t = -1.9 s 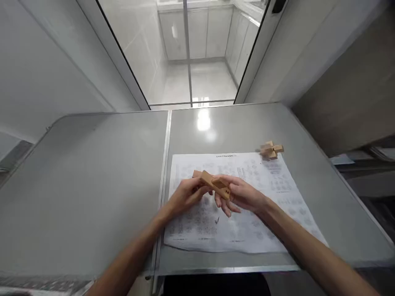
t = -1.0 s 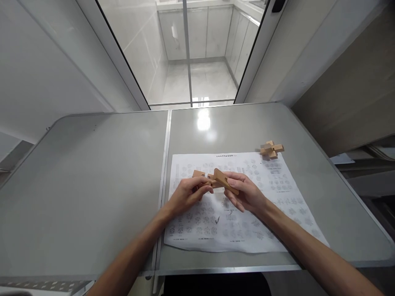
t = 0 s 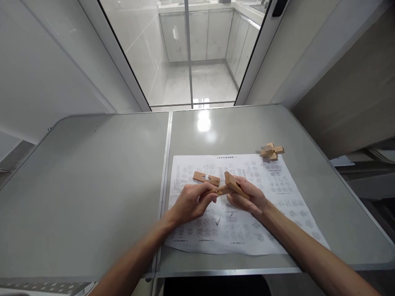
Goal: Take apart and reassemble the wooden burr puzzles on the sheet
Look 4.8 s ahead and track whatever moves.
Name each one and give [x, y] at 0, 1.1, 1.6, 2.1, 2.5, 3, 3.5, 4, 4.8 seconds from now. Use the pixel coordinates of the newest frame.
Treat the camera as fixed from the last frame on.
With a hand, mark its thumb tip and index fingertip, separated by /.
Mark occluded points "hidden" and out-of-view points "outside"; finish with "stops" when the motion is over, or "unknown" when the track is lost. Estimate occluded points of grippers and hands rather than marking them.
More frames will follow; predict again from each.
flat brown wooden piece with long slot: [236, 186] [219, 170] [213, 173] [213, 176] [216, 178] [183, 161] [178, 159] stops
flat brown notched wooden piece: [220, 191] [214, 199] [214, 196] [214, 201] [213, 196] [192, 173] hidden hidden hidden
flat brown notched wooden piece: [206, 178] [206, 178] [211, 181] [211, 187] [212, 186] [186, 169] [175, 173] stops
left hand: [216, 194]/[213, 201] [208, 190]/[202, 196] [207, 186]/[201, 190] [212, 191]/[212, 185] [218, 202]/[218, 182] [194, 173]/[187, 160] [201, 179]/[203, 169] [202, 181]/[204, 172] [202, 181]/[205, 174]
right hand: [238, 181]/[219, 190] [221, 171]/[218, 172] [220, 173]/[215, 170] [220, 175]/[212, 171] [222, 172]/[217, 168] [231, 163]/[228, 164] [276, 147]/[263, 145] [271, 143]/[264, 146] [279, 148]/[275, 155]

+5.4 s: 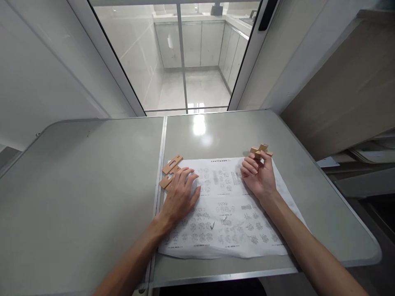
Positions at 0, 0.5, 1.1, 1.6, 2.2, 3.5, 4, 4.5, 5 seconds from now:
pale notched wooden block: [261, 152] [224, 171] [207, 190] [205, 189] [208, 199] [214, 192] [215, 195] [209, 183] [211, 182]
pale notched wooden block: [263, 150] [223, 167] [205, 186] [203, 185] [205, 194] [208, 201] [210, 203] [199, 188] [202, 190]
pale notched wooden block: [258, 152] [220, 174] [207, 194] [205, 194] [207, 205] [205, 190] [207, 192] [202, 184] [206, 186]
left hand: [197, 186]/[200, 179] [207, 195]/[207, 180] [214, 205]/[211, 181] [212, 204]/[208, 178] [214, 220]/[214, 186] [213, 203]/[211, 181] [215, 207]/[213, 184] [211, 201]/[203, 172] [212, 201]/[204, 174]
right hand: [259, 149]/[256, 160] [218, 181]/[228, 199] [207, 203]/[218, 208] [208, 196]/[214, 204] [213, 211]/[218, 223] [214, 196]/[222, 205] [213, 199]/[217, 205] [208, 194]/[209, 192] [215, 184]/[207, 179]

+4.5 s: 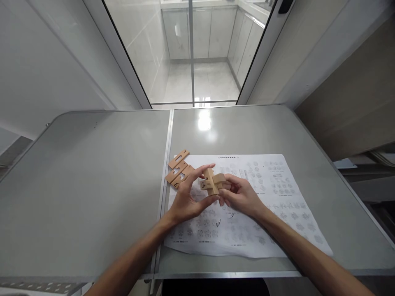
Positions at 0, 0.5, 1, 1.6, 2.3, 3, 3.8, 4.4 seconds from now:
pale notched wooden block: [218, 179] [220, 178] [228, 172] [223, 169] stops
pale notched wooden block: [208, 184] [210, 186] [210, 186] [209, 183] [211, 182] [212, 188] [226, 182] [230, 173]
right hand: [216, 190]/[216, 188] [224, 180]/[215, 174] [234, 168]/[226, 168] [223, 180]/[223, 165] [228, 177]/[221, 178] [223, 184]/[219, 185] [227, 173]/[225, 174] [229, 168]/[227, 165]

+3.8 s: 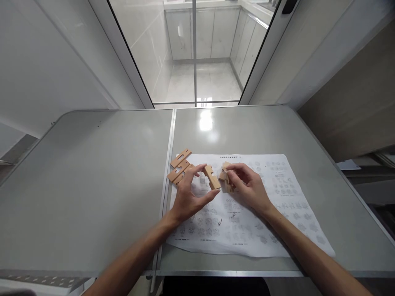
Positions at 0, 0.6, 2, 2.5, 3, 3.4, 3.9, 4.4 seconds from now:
pale notched wooden block: [225, 167] [225, 167] [218, 180] [214, 177] [207, 175] [205, 171] stops
pale notched wooden block: [227, 180] [232, 172] [214, 188] [209, 185] [204, 181] [200, 172] stops
pale notched wooden block: [212, 178] [214, 183] [207, 190] [204, 186] [200, 187] [198, 183] [195, 179] [195, 179]
left hand: [217, 190]/[206, 166] [218, 193]/[215, 173] [218, 197]/[219, 174] [215, 194]/[212, 175] [209, 185]/[205, 170] [201, 182]/[207, 170] [219, 212]/[224, 217] [219, 205]/[221, 208]
right hand: [229, 171]/[227, 172] [231, 166]/[229, 164] [227, 173]/[218, 171] [228, 171]/[222, 170] [226, 172]/[222, 172] [225, 172]/[221, 174] [225, 173]/[222, 179] [225, 175]/[221, 180]

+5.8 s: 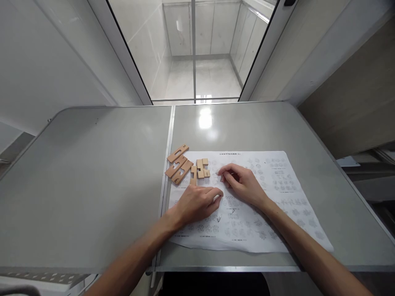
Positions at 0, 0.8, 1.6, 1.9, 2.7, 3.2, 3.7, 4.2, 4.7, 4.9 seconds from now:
flat brown notched wooden piece: [182, 172] [182, 172] [182, 172] [182, 172] [182, 172] [182, 172] [182, 172] [188, 166] stops
flat brown notched wooden piece: [177, 166] [177, 166] [177, 166] [177, 166] [177, 166] [177, 166] [177, 166] [184, 161] stops
left hand: [215, 196]/[217, 200] [216, 196]/[217, 200] [216, 196]/[217, 200] [218, 198]/[220, 204] [186, 162]/[182, 150] [186, 163]/[182, 152] [187, 163]/[180, 152] [188, 163]/[180, 154] stops

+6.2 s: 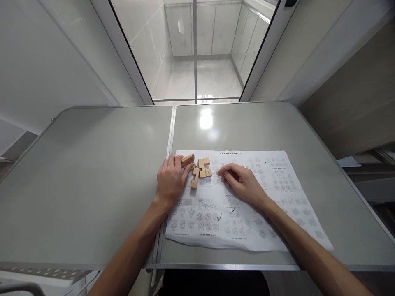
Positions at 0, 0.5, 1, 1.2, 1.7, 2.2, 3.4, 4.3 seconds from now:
flat brown wooden piece with long slot: [187, 158] [189, 158] [190, 158] [189, 158] [191, 158] [191, 160] [191, 158] [205, 205]
flat brown notched wooden piece: [189, 165] [190, 163] [191, 163] [191, 164] [192, 166] [193, 167] [189, 164] [223, 208]
flat brown notched wooden piece: [188, 161] [190, 161] [190, 161] [190, 161] [192, 162] [192, 164] [189, 162] [210, 197]
left hand: [191, 163]/[183, 161] [193, 165]/[186, 162] [194, 165]/[186, 163] [194, 165]/[186, 163] [193, 164]/[187, 161] [198, 168]/[189, 162] [191, 164]/[188, 160] [217, 216]/[215, 218]

